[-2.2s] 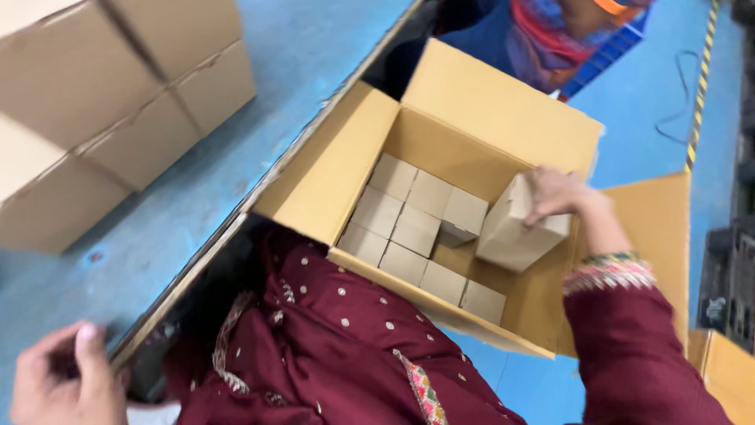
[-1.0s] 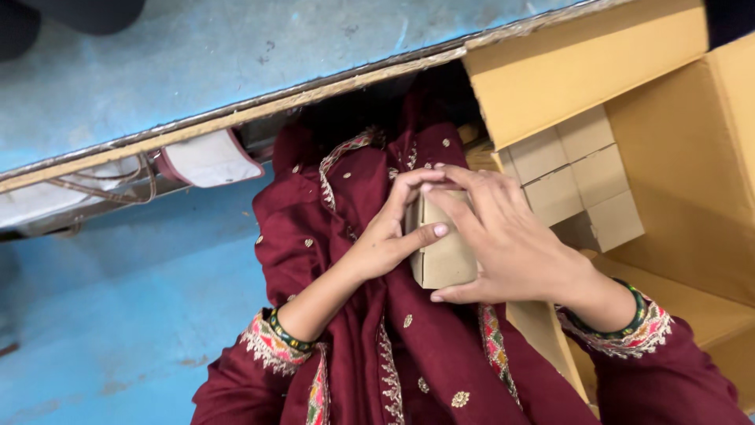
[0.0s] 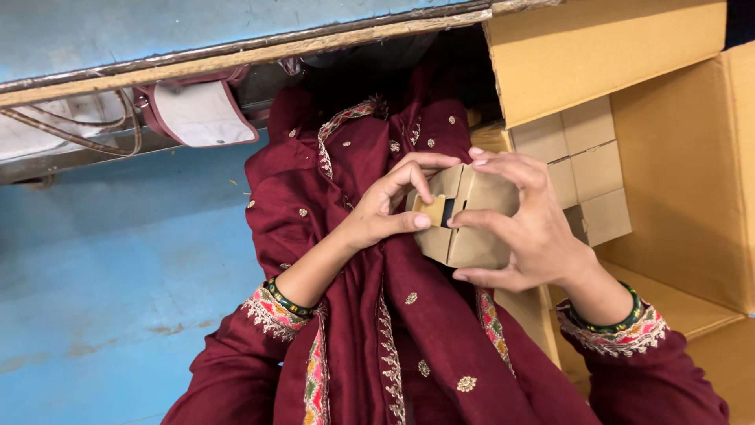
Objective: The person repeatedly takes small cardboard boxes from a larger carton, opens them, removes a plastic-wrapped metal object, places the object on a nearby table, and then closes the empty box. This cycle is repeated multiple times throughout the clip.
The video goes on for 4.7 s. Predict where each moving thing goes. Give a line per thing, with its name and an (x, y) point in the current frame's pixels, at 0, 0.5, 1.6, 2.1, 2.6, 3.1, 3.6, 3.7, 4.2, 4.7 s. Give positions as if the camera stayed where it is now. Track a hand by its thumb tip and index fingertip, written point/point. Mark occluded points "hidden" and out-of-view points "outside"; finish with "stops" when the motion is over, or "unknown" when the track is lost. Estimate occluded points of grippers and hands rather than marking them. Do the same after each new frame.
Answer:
small brown cardboard box: (467, 218) (491, 214) (458, 222) (454, 239) (454, 215) (444, 218) stops
round metal cup-shaped housing: hidden (474, 205) (460, 223) (454, 232) (448, 209) (439, 214) (447, 217) (446, 215) (442, 214) (439, 213)
clear plastic bag: hidden (474, 205) (460, 223) (454, 232) (448, 209) (439, 215) (447, 218) (442, 213) stops
left hand: (428, 221)/(425, 204) (416, 210)/(450, 213) (433, 267)/(442, 272) (458, 199)/(468, 176) (476, 126)/(471, 132) (412, 236)/(408, 229) (395, 237)/(398, 226) (435, 258)/(440, 247) (418, 265)/(484, 212) (426, 231)/(431, 218)
right hand: (455, 269)/(461, 224) (608, 244)/(647, 222) (474, 271)/(516, 164) (467, 266)/(503, 172) (469, 260)/(491, 174) (467, 271)/(467, 175) (455, 269)/(499, 174) (460, 267)/(492, 171) (463, 267)/(492, 173) (462, 272)/(483, 168)

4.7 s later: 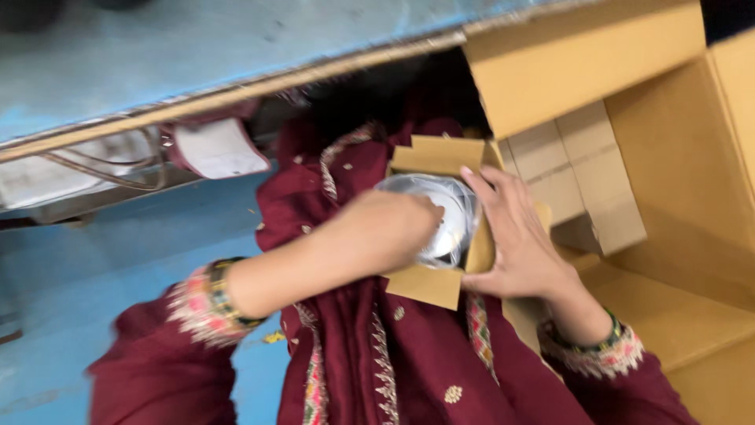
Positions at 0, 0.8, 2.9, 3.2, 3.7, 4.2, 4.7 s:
small brown cardboard box: (440, 222) (457, 213) (450, 201) (443, 209) (434, 211) (441, 222) (443, 209)
round metal cup-shaped housing: (432, 220) (404, 208) hidden hidden hidden hidden hidden
clear plastic bag: (433, 217) (467, 235) (473, 207) (453, 229) (500, 214) (443, 241) (442, 235)
left hand: (420, 238)/(425, 225) (444, 271)/(416, 260) unknown
right hand: (460, 277)/(468, 172) (448, 273)/(447, 179) (466, 249)/(473, 218) (461, 254)/(474, 225) (459, 266)/(465, 178) (451, 259)/(457, 189) (508, 277)/(505, 174)

